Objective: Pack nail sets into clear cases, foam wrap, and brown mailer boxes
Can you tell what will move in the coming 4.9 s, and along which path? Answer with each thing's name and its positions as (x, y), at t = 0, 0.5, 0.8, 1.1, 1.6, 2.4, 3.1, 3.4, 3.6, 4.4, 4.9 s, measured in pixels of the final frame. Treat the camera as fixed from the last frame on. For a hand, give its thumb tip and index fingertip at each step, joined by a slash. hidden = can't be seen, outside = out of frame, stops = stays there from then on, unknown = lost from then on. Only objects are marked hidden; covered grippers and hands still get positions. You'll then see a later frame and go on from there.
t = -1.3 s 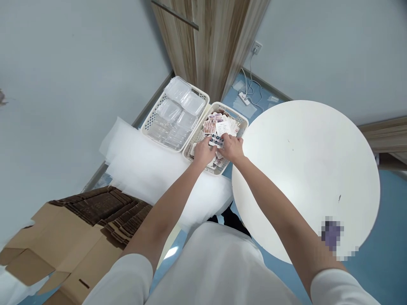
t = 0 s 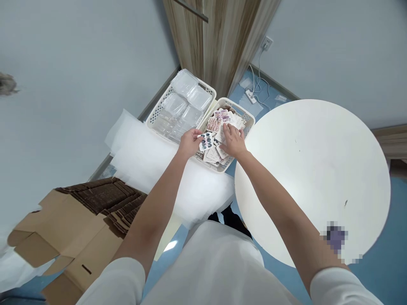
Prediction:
white card of dark press-on nails: (205, 141) (242, 165) (296, 215) (320, 248) (326, 259) (323, 259) (287, 218) (263, 182) (255, 167) (252, 159) (254, 159)
left hand: (203, 139)/(202, 134) (246, 161)/(247, 147) (293, 211)/(289, 196) (318, 245)/(313, 232) (323, 256)/(318, 242) (316, 269)/(326, 247) (279, 226)/(287, 207) (255, 187)/(261, 172) (248, 172)/(254, 159) (244, 164)/(248, 148) (246, 171)/(247, 153)
right hand: (220, 144)/(223, 124) (251, 167)/(247, 161) (306, 225)/(298, 217) (331, 261)/(321, 249) (329, 274)/(335, 249) (322, 273)/(330, 249) (291, 230)/(296, 210) (266, 193)/(271, 176) (258, 178)/(263, 163) (254, 169)/(262, 156) (255, 178)/(264, 165)

